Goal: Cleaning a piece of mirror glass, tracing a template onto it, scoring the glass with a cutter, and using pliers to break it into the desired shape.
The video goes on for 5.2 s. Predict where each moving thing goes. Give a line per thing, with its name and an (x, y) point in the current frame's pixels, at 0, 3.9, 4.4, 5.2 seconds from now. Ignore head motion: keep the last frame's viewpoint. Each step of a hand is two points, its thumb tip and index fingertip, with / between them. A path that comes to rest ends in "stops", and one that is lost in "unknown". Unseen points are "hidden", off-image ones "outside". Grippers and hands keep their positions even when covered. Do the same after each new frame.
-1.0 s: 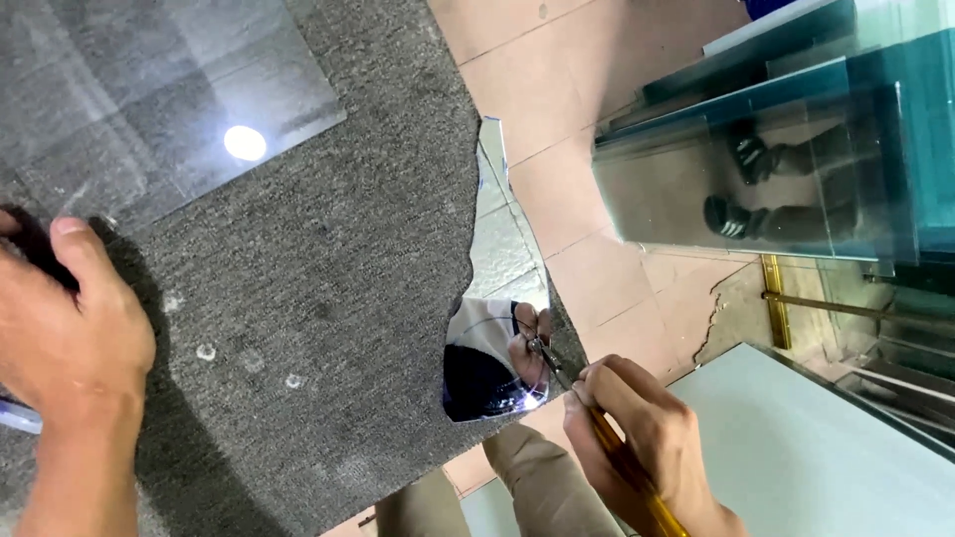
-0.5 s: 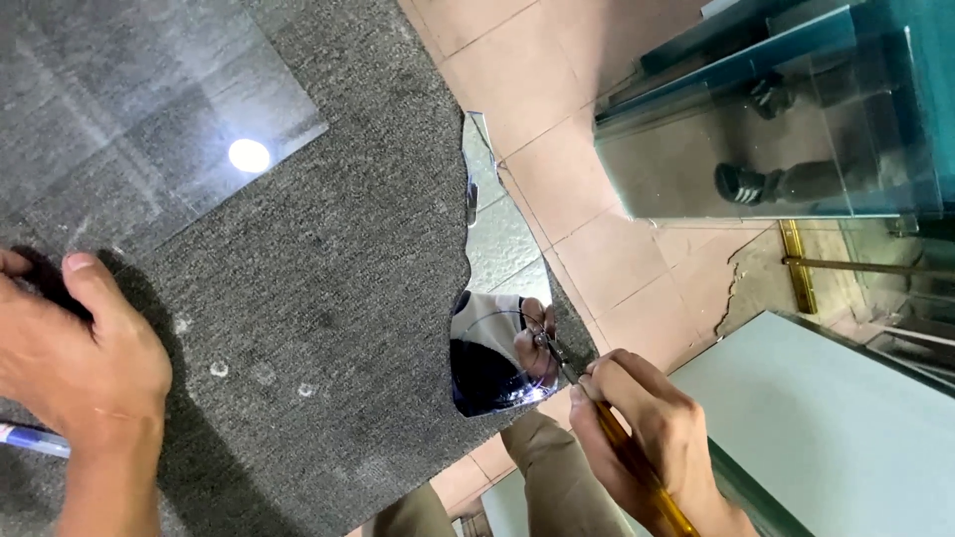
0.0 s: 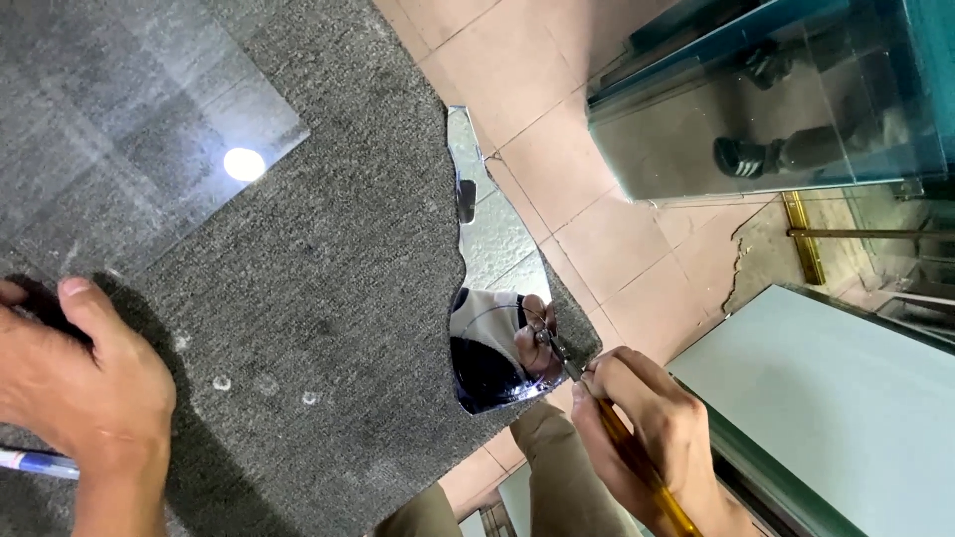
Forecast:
yellow-handled glass cutter: (619, 436) (565, 470) (558, 472) (554, 470)
right hand: (584, 387)/(602, 416) (553, 414)/(561, 451) (549, 419)/(556, 455) (546, 419)/(554, 452)

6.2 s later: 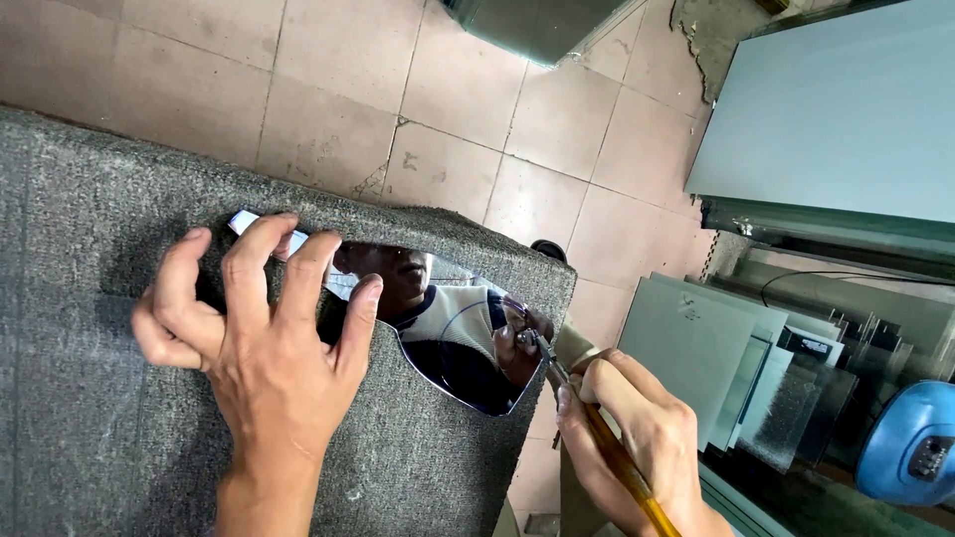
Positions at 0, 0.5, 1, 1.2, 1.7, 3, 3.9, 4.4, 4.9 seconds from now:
irregular mirror piece: (433, 312) (428, 318) (428, 320) (428, 322) (425, 329) (424, 348) (423, 352) (424, 357) (471, 380)
yellow-handled glass cutter: (603, 436) (602, 437) (601, 441) (601, 441) (601, 444) (598, 451) (598, 454) (668, 465) (655, 394)
left hand: (376, 280)/(332, 251) (370, 294)/(320, 264) (368, 297)/(317, 273) (367, 299)/(317, 275) (360, 307)/(309, 289) (356, 336)/(298, 326) (351, 345)/(293, 337) (352, 345)/(291, 338) (420, 385)/(382, 353)
right hand: (570, 391)/(595, 423) (572, 396)/(595, 426) (571, 398)/(594, 426) (572, 397)/(594, 429) (570, 401)/(597, 433) (574, 414)/(603, 442) (572, 414)/(604, 446) (606, 417)/(642, 456) (625, 388)/(613, 418)

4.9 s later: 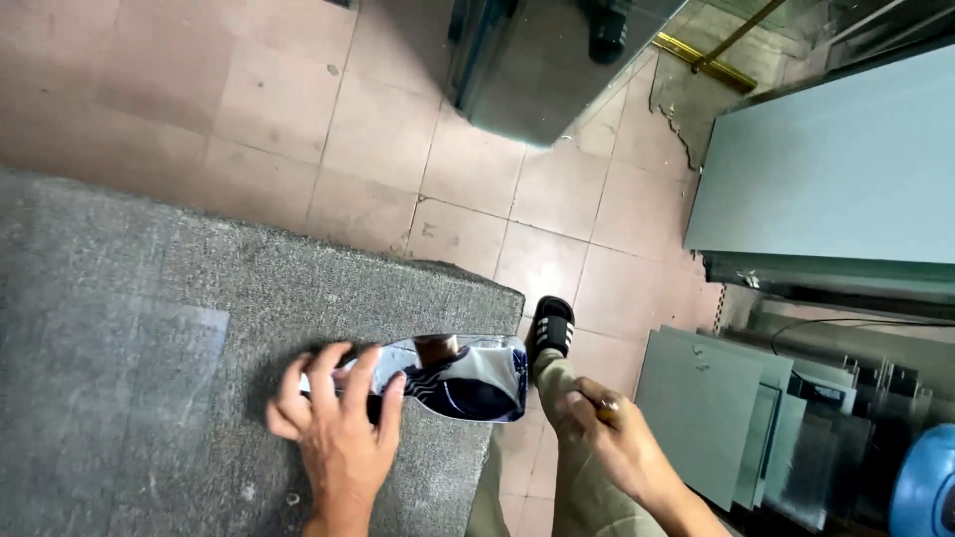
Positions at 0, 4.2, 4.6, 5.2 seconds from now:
irregular mirror piece: (440, 376) outside hidden hidden
yellow-handled glass cutter: (597, 400) (405, 416) stops
left hand: (403, 378)/(378, 355) outside unknown
right hand: (572, 395)/(565, 421) outside outside outside

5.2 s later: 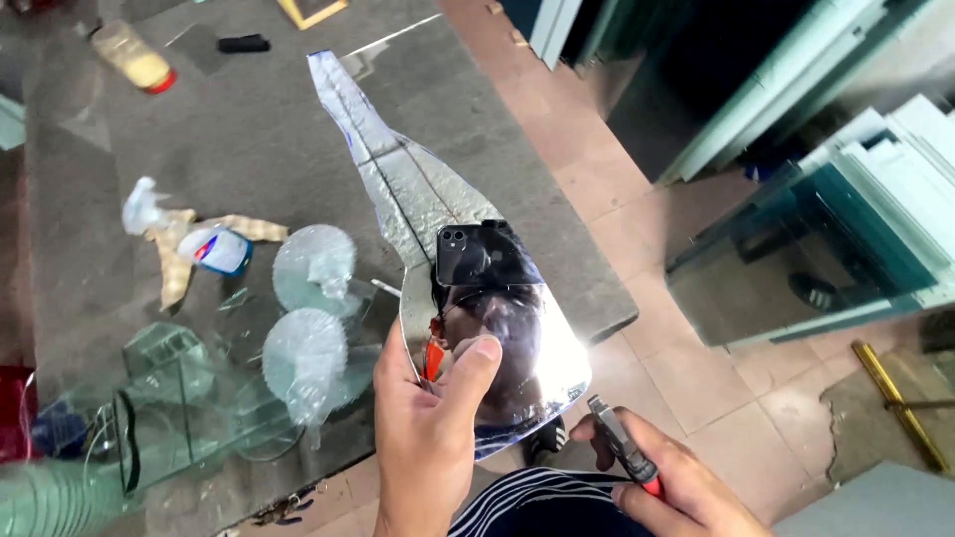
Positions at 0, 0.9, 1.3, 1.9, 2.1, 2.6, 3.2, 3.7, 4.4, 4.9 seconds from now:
irregular mirror piece: (470, 276) (525, 240) (514, 253) (512, 254) (516, 256) (514, 261) (490, 264) (476, 257) (466, 261) (461, 263)
red-handled pliers: (630, 450) (575, 442) (558, 444) (559, 437) (559, 439) (556, 443) (556, 443) (565, 436) (544, 439) (549, 440)
left hand: (486, 341)/(463, 289) (530, 305)/(527, 267) (513, 306)/(514, 282) (514, 306)/(514, 276) (514, 310)/(514, 277) (510, 314)/(511, 288) (497, 306)/(488, 267) (498, 308)/(476, 260) (484, 305)/(446, 253) (485, 313)/(464, 269)
right hand: (613, 486)/(573, 438) (573, 475)/(568, 468) (553, 471)/(545, 458) (565, 475)/(550, 452) (560, 467)/(555, 457) (554, 469)/(547, 458) (560, 480)/(538, 451) (565, 474)/(556, 457) (548, 476)/(524, 442) (549, 471)/(545, 464)

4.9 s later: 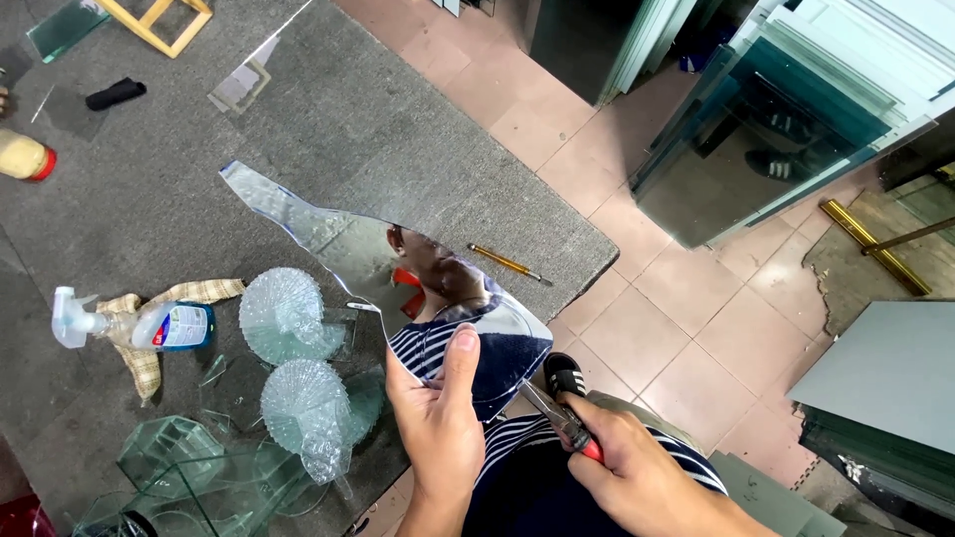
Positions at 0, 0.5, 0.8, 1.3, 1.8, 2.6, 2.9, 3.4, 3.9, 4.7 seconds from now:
irregular mirror piece: (424, 289) (415, 299) (417, 299) (412, 304) (406, 304) (417, 302) (414, 309) (419, 306) (431, 318) (480, 311)
red-handled pliers: (570, 427) (558, 426) (558, 425) (573, 396) (551, 397) (577, 363) (553, 375) (560, 366) (553, 355) (577, 272)
left hand: (466, 335)/(430, 293) (439, 313)/(407, 290) (445, 315)/(405, 284) (432, 310)/(414, 312) (420, 307)/(400, 360) (432, 309)/(449, 300) (429, 306)/(440, 294) (433, 308)/(450, 298) (444, 322)/(450, 299) (527, 420)/(538, 403)
right hand: (579, 457)/(573, 452) (572, 460)/(551, 394) (572, 458)/(558, 445) (587, 430)/(564, 418) (560, 430)/(540, 377) (584, 395)/(576, 394) (568, 412)/(536, 393) (559, 400)/(537, 383) (557, 398)/(539, 377) (530, 273)/(557, 276)

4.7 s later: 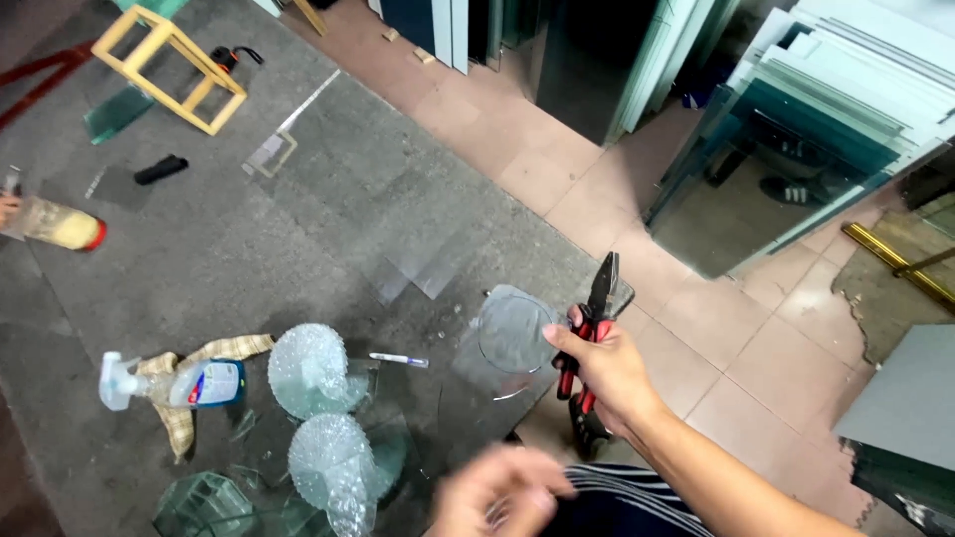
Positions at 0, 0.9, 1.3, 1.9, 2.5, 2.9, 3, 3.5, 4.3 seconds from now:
irregular mirror piece: (500, 365) (476, 432) (470, 450) (488, 411) (483, 410) (484, 407) (485, 395) (472, 355) (528, 360)
red-handled pliers: (592, 325) (609, 425) (603, 427) (583, 431) (578, 426) (580, 416) (585, 411) (668, 376) (573, 428)
left hand: (547, 478)/(559, 460) (496, 381)/(501, 388) (493, 389)/(502, 394) (474, 348)/(478, 356) (467, 348)/(481, 342) (467, 347)/(478, 334) (453, 343)/(463, 335) (410, 365)/(397, 346) (456, 389)/(410, 362)
right hand: (546, 327)/(572, 329) (618, 449)/(586, 432) (608, 449)/(614, 452) (596, 457)/(549, 431) (584, 450)/(582, 451) (589, 442)/(575, 441) (599, 435)/(567, 429) (667, 422)/(646, 403) (580, 461)/(547, 439)

